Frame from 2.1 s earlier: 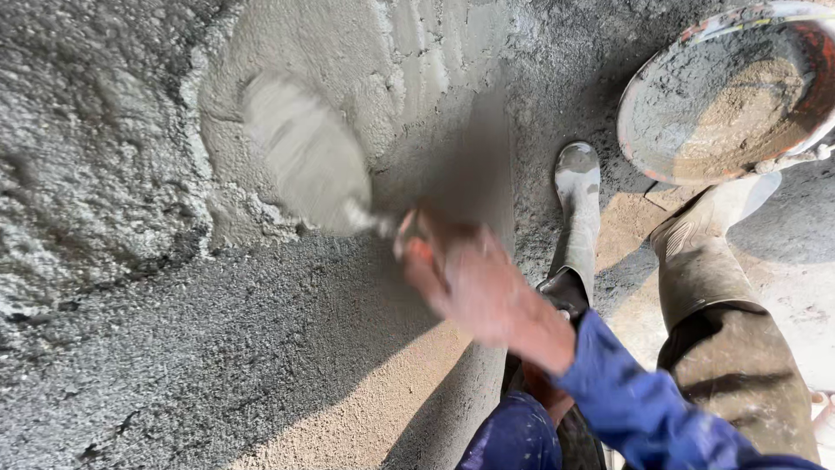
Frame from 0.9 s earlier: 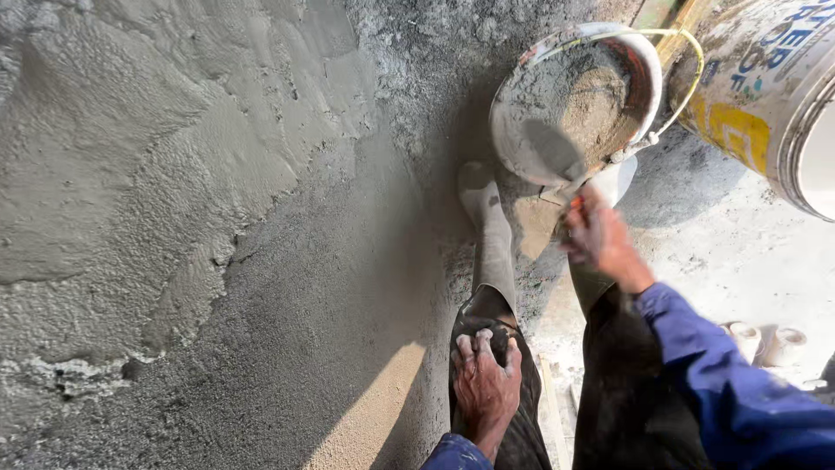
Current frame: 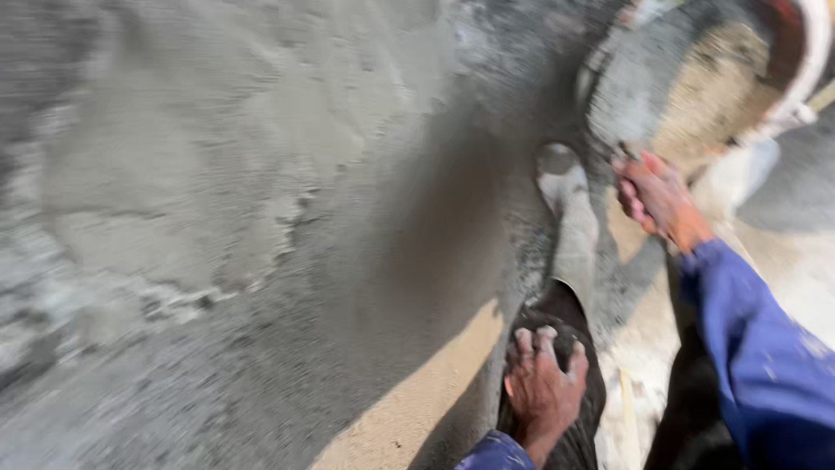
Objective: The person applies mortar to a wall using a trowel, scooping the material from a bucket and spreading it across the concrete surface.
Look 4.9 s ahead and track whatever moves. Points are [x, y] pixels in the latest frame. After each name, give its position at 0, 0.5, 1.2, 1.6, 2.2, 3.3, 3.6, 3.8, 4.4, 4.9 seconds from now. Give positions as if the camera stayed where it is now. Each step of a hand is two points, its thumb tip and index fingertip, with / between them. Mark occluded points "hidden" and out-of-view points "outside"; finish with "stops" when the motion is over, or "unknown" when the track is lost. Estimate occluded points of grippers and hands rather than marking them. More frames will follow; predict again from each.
trowel with orange handle: [624, 137] [243, 71] [226, 49] [54, 106] [159, 337] [312, 364] [681, 141] [710, 88] [641, 174] [756, 319]
mortar bucket with yellow wire handle: [702, 78] [702, 78] [702, 78] [702, 78] [702, 78] [702, 78] [702, 78] [702, 78] [689, 120] [638, 123]
left hand: [570, 345]/[544, 332] [571, 366]/[537, 339] [553, 356]/[520, 331] [551, 353]/[520, 329] [554, 351]/[519, 321] [548, 332]/[527, 321] [534, 268]/[524, 261] [544, 140]/[536, 125] [589, 153]/[596, 145] [488, 365]/[486, 343]
right hand: [617, 164]/[635, 185] [298, 239]/[288, 238] [288, 78]/[275, 126] [162, 142]/[168, 211] [269, 380]/[267, 360] [400, 356]/[407, 368] [683, 206]/[706, 191] [723, 115]/[737, 108] [648, 223]/[660, 225] [648, 451]/[634, 423]

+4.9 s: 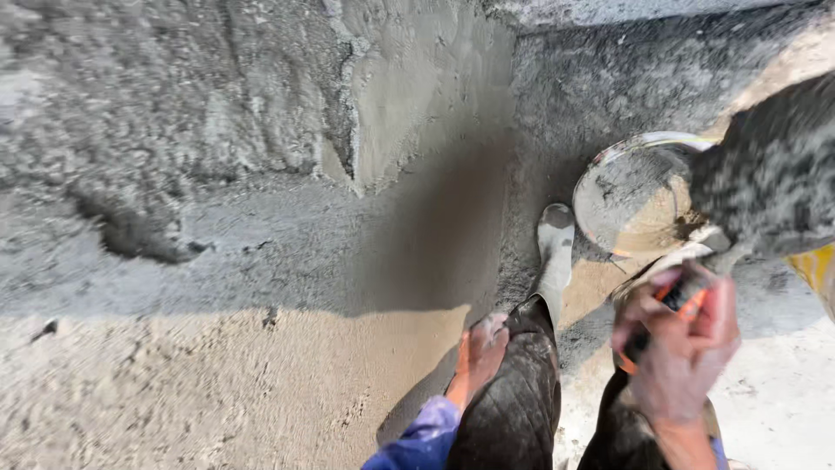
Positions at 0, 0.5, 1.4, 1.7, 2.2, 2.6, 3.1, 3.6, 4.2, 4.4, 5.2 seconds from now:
trowel with orange handle: [744, 209] [337, 314] [362, 72] [297, 70] [638, 217] [672, 202] [634, 204] [412, 35] outside outside outside
left hand: [504, 330]/[503, 317] [508, 363]/[494, 343] [528, 353]/[513, 333] [523, 355]/[509, 336] [528, 340]/[513, 319] [542, 308]/[528, 292] [546, 317]/[531, 301] [525, 393]/[509, 365] [531, 384]/[509, 354] [532, 376]/[511, 349] [537, 369]/[520, 347]
right hand: [660, 306]/[658, 279] [331, 426]/[365, 377] [415, 123]/[386, 158] [373, 140]/[353, 176] [628, 258]/[644, 256] [663, 209]/[669, 211] [636, 236]/[630, 240] [373, 186]/[379, 190] [445, 3]/[438, 46] [456, 27]/[448, 73] [360, 16]/[393, 6]

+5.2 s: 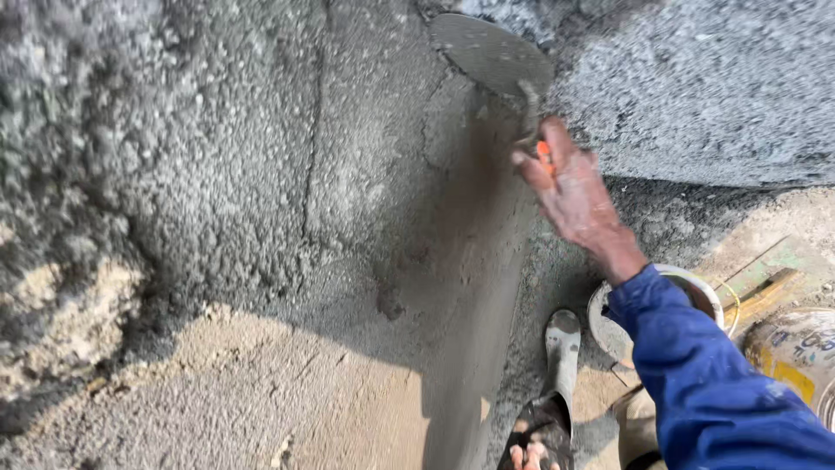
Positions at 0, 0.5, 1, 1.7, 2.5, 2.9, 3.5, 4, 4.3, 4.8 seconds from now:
trowel with orange handle: [519, 81] [686, 121] [652, 282] [660, 288] outside outside outside hidden hidden outside
mortar bucket with yellow wire handle: [652, 313] [652, 313] [652, 313] [676, 248] outside outside hidden hidden hidden hidden
left hand: [552, 434]/[533, 411] [564, 442]/[546, 420] [565, 253]/[560, 245] [627, 277]/[616, 281] outside outside outside outside outside outside
right hand: [514, 128]/[530, 123] [629, 192]/[640, 192] [646, 300]/[661, 293] [661, 318]/[671, 320] outside outside outside unknown

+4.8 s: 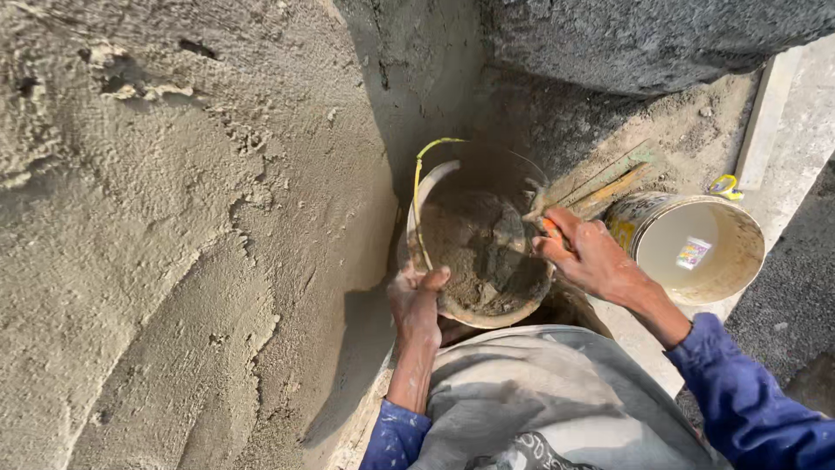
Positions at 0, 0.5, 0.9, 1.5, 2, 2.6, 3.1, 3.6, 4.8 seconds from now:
trowel with orange handle: [519, 219] [505, 296] [587, 55] outside outside outside [447, 37] [397, 18] [426, 81]
mortar bucket with yellow wire handle: [478, 238] [500, 248] [470, 262] [465, 258] [455, 263] [458, 248] [465, 252] [464, 259] [470, 264]
left hand: [443, 271]/[435, 267] [460, 270]/[448, 269] [441, 284]/[436, 270] [427, 284]/[421, 288] [425, 293]/[419, 294] [432, 290]/[429, 288] [436, 278]/[430, 285] [438, 280]/[430, 285] [440, 286]/[436, 282]
right hand: [533, 240]/[549, 233] [537, 325]/[534, 330] [514, 111]/[525, 102] [519, 45]/[527, 30] [439, 30]/[452, 14] [473, 40]/[481, 9] [475, 62]/[465, 82] [409, 57]/[415, 73] [433, 119]/[437, 141]

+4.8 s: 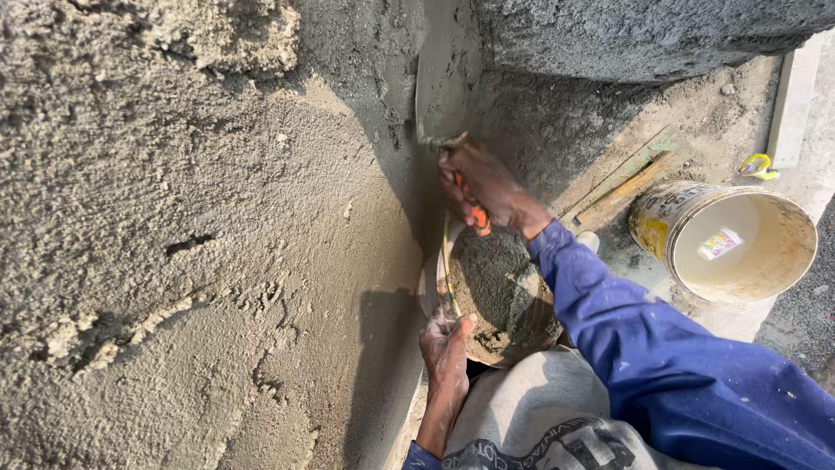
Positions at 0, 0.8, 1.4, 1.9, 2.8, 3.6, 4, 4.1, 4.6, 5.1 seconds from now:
trowel with orange handle: [438, 120] [601, 233] [613, 190] [570, 97] [636, 337] [345, 335] [555, 286] [561, 310] [572, 405] outside
mortar bucket with yellow wire handle: [496, 290] [555, 258] [558, 243] [507, 260] [670, 303] [504, 345] [503, 360] [518, 362] [564, 359] [499, 398]
left hand: [470, 318]/[465, 314] [527, 288]/[515, 283] [521, 276]/[511, 267] [485, 275]/[472, 270] [613, 298]/[598, 284] [466, 393]/[454, 378] [476, 392]/[467, 374] [496, 383]/[485, 367] [505, 380]/[491, 361] [448, 423]/[441, 398]
right hand: [449, 157]/[455, 179] [622, 296]/[628, 278] [617, 241]/[609, 240] [545, 181]/[541, 161] [665, 386]/[644, 366] outside/[350, 431] [602, 335]/[607, 319] [593, 326]/[601, 312] [623, 449]/[626, 454] [719, 119]/outside

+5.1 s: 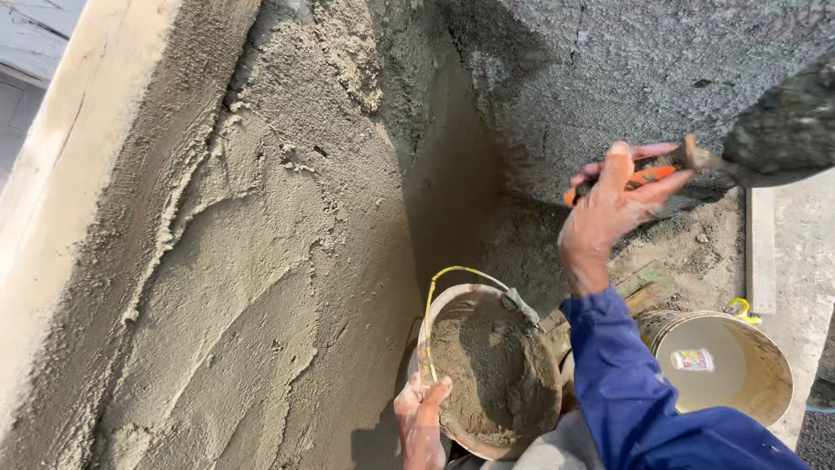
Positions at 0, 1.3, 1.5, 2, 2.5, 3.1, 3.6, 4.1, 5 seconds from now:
trowel with orange handle: [744, 150] [385, 189] [386, 222] [424, 206] [565, 299] [501, 336] [834, 129] [400, 207] [476, 351]
mortar bucket with yellow wire handle: [488, 371] [471, 367] [479, 367] [490, 362] [509, 315] [518, 293] [479, 352] [482, 328] [472, 295]
left hand: [446, 380]/[442, 368] [442, 381]/[437, 376] [452, 377]/[450, 370] [469, 363]/[465, 357] [486, 323]/[476, 325] [482, 305]/[478, 290] [434, 373]/[419, 355] [423, 375]/[414, 359] [442, 309]/[437, 297]
right hand: [607, 149]/[668, 137] [411, 218]/[412, 231] [423, 254]/[421, 255] [447, 239]/[443, 256] [582, 345]/[592, 322] [524, 367]/[543, 379] [642, 199]/[702, 164] [393, 295]/[394, 266] [501, 378]/[526, 388]

